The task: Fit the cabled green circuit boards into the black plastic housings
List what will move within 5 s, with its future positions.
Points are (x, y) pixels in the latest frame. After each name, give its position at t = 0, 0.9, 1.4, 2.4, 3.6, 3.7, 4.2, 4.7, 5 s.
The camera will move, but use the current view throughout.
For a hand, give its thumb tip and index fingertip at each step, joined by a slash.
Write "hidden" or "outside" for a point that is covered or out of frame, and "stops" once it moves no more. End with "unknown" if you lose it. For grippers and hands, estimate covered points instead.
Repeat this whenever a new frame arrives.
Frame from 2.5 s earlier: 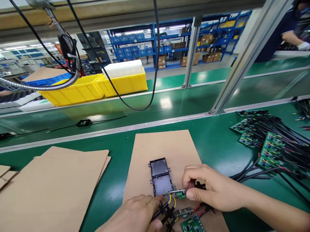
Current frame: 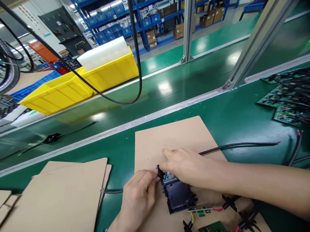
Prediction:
cabled green circuit board: (168, 176) (171, 179) (172, 171) (163, 172) (174, 167) (175, 166) (179, 168) (171, 173) (149, 136)
black plastic housing: (167, 177) (170, 180) (171, 171) (164, 173) (173, 168) (174, 168) (177, 168) (171, 174) (149, 137)
left hand: (153, 177)/(159, 180) (151, 179)/(159, 178) (168, 190)/(180, 176) (166, 187)/(177, 176) (170, 188)/(180, 169) (170, 187)/(180, 168) (169, 179)/(178, 163) (175, 184)/(169, 157) (140, 140)/(146, 126)
right hand: (171, 167)/(168, 172) (157, 174)/(159, 164) (178, 184)/(173, 166) (183, 164)/(187, 173) (189, 159)/(186, 164) (188, 159)/(185, 164) (186, 160)/(185, 164) (185, 160)/(183, 164) (176, 122)/(173, 122)

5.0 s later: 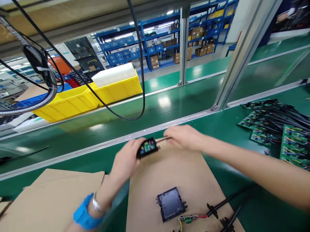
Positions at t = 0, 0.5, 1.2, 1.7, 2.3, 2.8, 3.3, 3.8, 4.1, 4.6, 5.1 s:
cabled green circuit board: (147, 148) (116, 131) stops
black plastic housing: (147, 148) (115, 132) stops
cabled green circuit board: (189, 218) (189, 218) (177, 201) (169, 206) (168, 207) (168, 208) (168, 208) (168, 208) (167, 206) (165, 208) (174, 200)
black plastic housing: (171, 204) (171, 204) (171, 204) (168, 206) (166, 205) (166, 206) (168, 207) (168, 207) (166, 207) (164, 209) (175, 203)
left hand: (138, 151)/(145, 138) (125, 136)/(122, 133) (172, 204)/(169, 212) (164, 223)/(159, 195) (164, 220)/(162, 194) (158, 212)/(157, 210) (155, 204)/(157, 220) (154, 205)/(154, 216) (149, 215)/(157, 216) (149, 212)/(156, 213) (171, 225)/(179, 208)
right hand: (171, 137)/(168, 137) (186, 147)/(183, 145) (186, 195)/(178, 194) (174, 202)/(172, 201) (173, 201)/(174, 202) (174, 196)/(173, 204) (173, 195)/(172, 202) (174, 199)/(173, 204) (171, 202)/(171, 207) (168, 225)/(166, 213) (180, 218)/(175, 199)

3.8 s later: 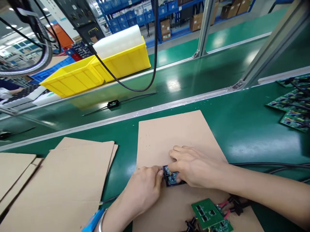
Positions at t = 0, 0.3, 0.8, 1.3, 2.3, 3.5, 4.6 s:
cabled green circuit board: (172, 177) (171, 176) (168, 177) (177, 172) (174, 172) (173, 168) (177, 171)
black plastic housing: (173, 177) (169, 177) (163, 179) (178, 175) (169, 172) (174, 166) (180, 173)
left hand: (160, 174)/(160, 182) (155, 181)/(161, 182) (155, 178)/(161, 179) (175, 190)/(183, 178) (166, 188)/(180, 180) (177, 189)/(186, 167) (176, 190)/(183, 174)
right hand: (179, 170)/(178, 175) (176, 172)/(176, 176) (172, 190)/(171, 181) (184, 186)/(180, 171) (189, 175)/(195, 184) (190, 174)/(189, 175) (191, 170)/(188, 172)

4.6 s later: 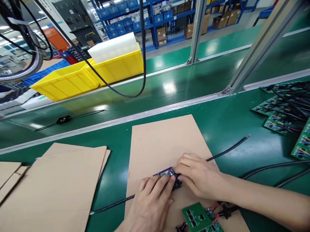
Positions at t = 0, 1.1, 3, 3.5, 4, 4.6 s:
cabled green circuit board: (168, 177) (159, 175) hidden hidden (90, 111) (90, 111)
black plastic housing: (169, 179) (160, 176) hidden hidden (90, 112) (90, 112)
left hand: (167, 196)/(174, 179) (149, 190)/(148, 166) outside outside outside/(71, 187) (143, 158)/(148, 139)
right hand: (183, 175)/(179, 178) (194, 164)/(186, 165) unknown

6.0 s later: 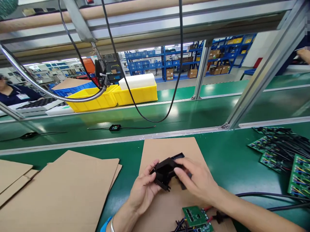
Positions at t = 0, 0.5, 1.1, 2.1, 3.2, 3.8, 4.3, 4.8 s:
cabled green circuit board: (194, 215) (194, 215) (194, 215) hidden (179, 197) (179, 199) (180, 196) (181, 196)
black plastic housing: (166, 169) (200, 192) (187, 189) hidden (180, 194) stops
black plastic housing: (162, 181) (157, 172) (173, 142) (173, 148) stops
left hand: (158, 173)/(158, 162) (149, 161)/(157, 168) (173, 141)/(171, 139) (192, 190)/(189, 186) (176, 206)/(177, 186) (175, 207)/(176, 188) (165, 201)/(173, 187) (165, 199)/(173, 195)
right hand: (178, 170)/(173, 166) (201, 180)/(198, 180) (193, 189)/(193, 185) (191, 187)/(185, 180) (189, 195)/(184, 192) (188, 192)/(186, 195) (187, 192)/(188, 196) (185, 191)/(186, 196)

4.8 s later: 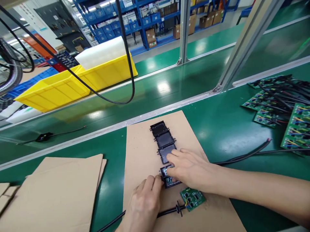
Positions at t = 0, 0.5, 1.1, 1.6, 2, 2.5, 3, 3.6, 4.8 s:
cabled green circuit board: (170, 177) (171, 181) (169, 169) (171, 175) (169, 176) (167, 176) (169, 173) (168, 172) (136, 103)
black plastic housing: (170, 177) (171, 181) (170, 171) (172, 176) (169, 177) (166, 177) (169, 175) (169, 174) (136, 104)
left hand: (153, 185)/(161, 178) (152, 185)/(162, 182) (170, 193)/(180, 177) (168, 188)/(176, 181) (167, 190)/(174, 182) (166, 191)/(172, 187) (167, 191)/(174, 176) (167, 194)/(175, 172) (169, 172)/(173, 166)
right hand: (173, 172)/(175, 176) (164, 176)/(164, 169) (184, 182)/(181, 172) (187, 184)/(176, 169) (192, 168)/(193, 175) (186, 174)/(185, 182) (183, 174)/(185, 180) (183, 173)/(186, 178) (199, 193)/(198, 190)

